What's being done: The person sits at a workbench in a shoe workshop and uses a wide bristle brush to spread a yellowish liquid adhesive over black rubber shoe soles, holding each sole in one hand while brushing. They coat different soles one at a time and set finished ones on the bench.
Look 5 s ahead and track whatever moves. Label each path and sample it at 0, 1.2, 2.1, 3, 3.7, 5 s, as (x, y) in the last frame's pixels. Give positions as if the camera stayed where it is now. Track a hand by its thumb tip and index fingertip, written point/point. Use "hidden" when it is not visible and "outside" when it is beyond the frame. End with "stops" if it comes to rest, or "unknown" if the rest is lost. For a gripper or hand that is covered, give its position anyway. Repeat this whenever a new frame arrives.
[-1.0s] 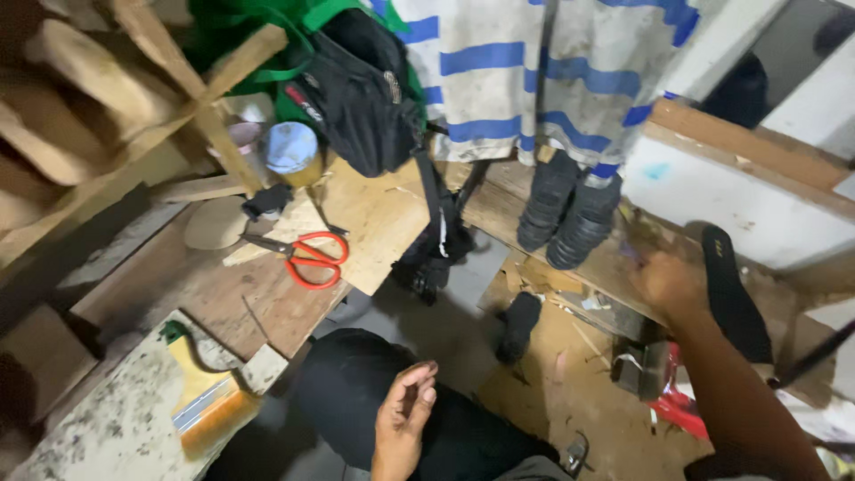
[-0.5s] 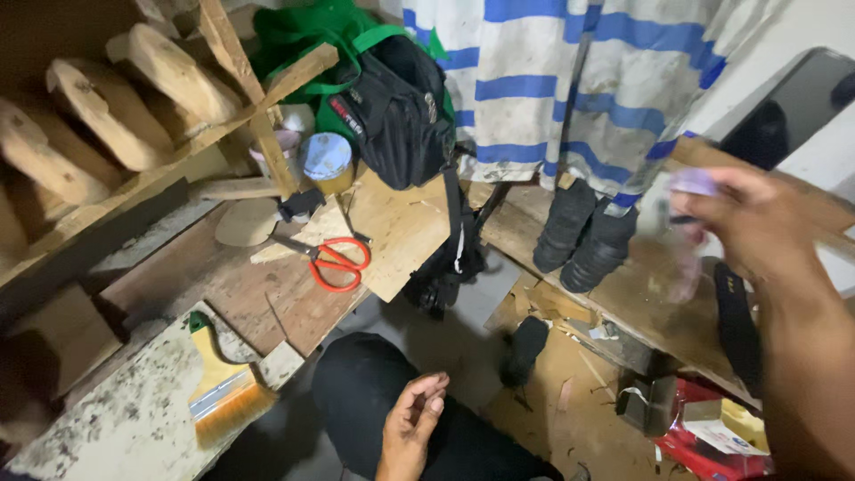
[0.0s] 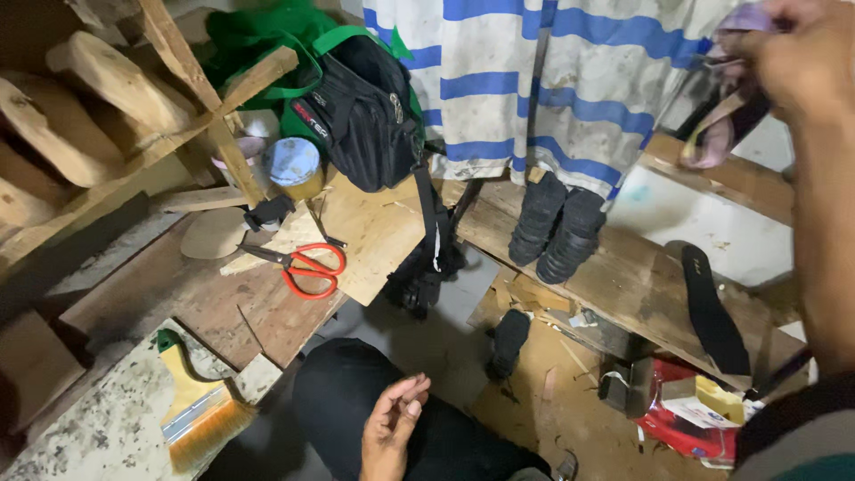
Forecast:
wide bristle brush with green-tipped handle: (196, 408) (196, 408) (151, 374) (97, 399) outside outside
black rubber shoe sole: hidden outside outside outside outside (188, 278)
left hand: (416, 402)/(415, 378) (345, 422)/(340, 405) outside outside outside outside
right hand: (725, 41)/(724, 30) (461, 181)/(461, 163) (191, 360)/(193, 328) (199, 355)/(160, 355) outside/(288, 480) outside

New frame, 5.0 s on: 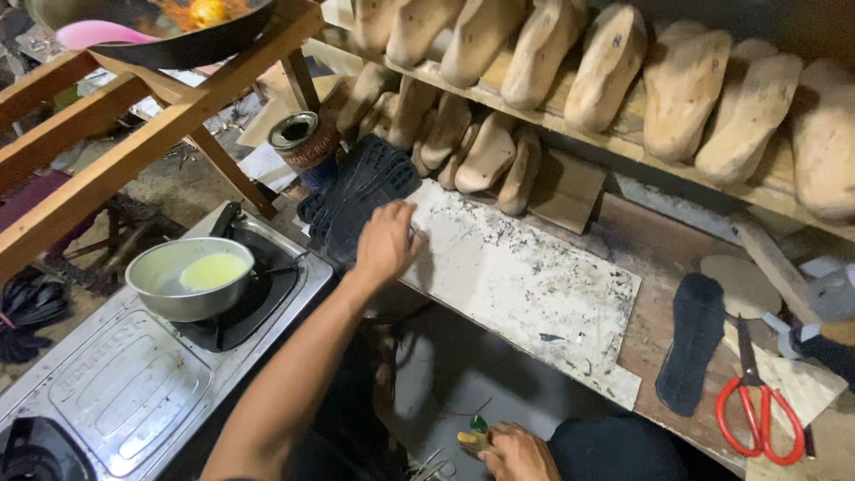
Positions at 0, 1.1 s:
wide bristle brush with green-tipped handle: (474, 437) (516, 416)
black rubber shoe sole: (369, 203) (488, 332)
left hand: (425, 232)/(415, 202) (448, 368)/(443, 342)
right hand: (476, 452)/(481, 437) (516, 419)/(506, 403)

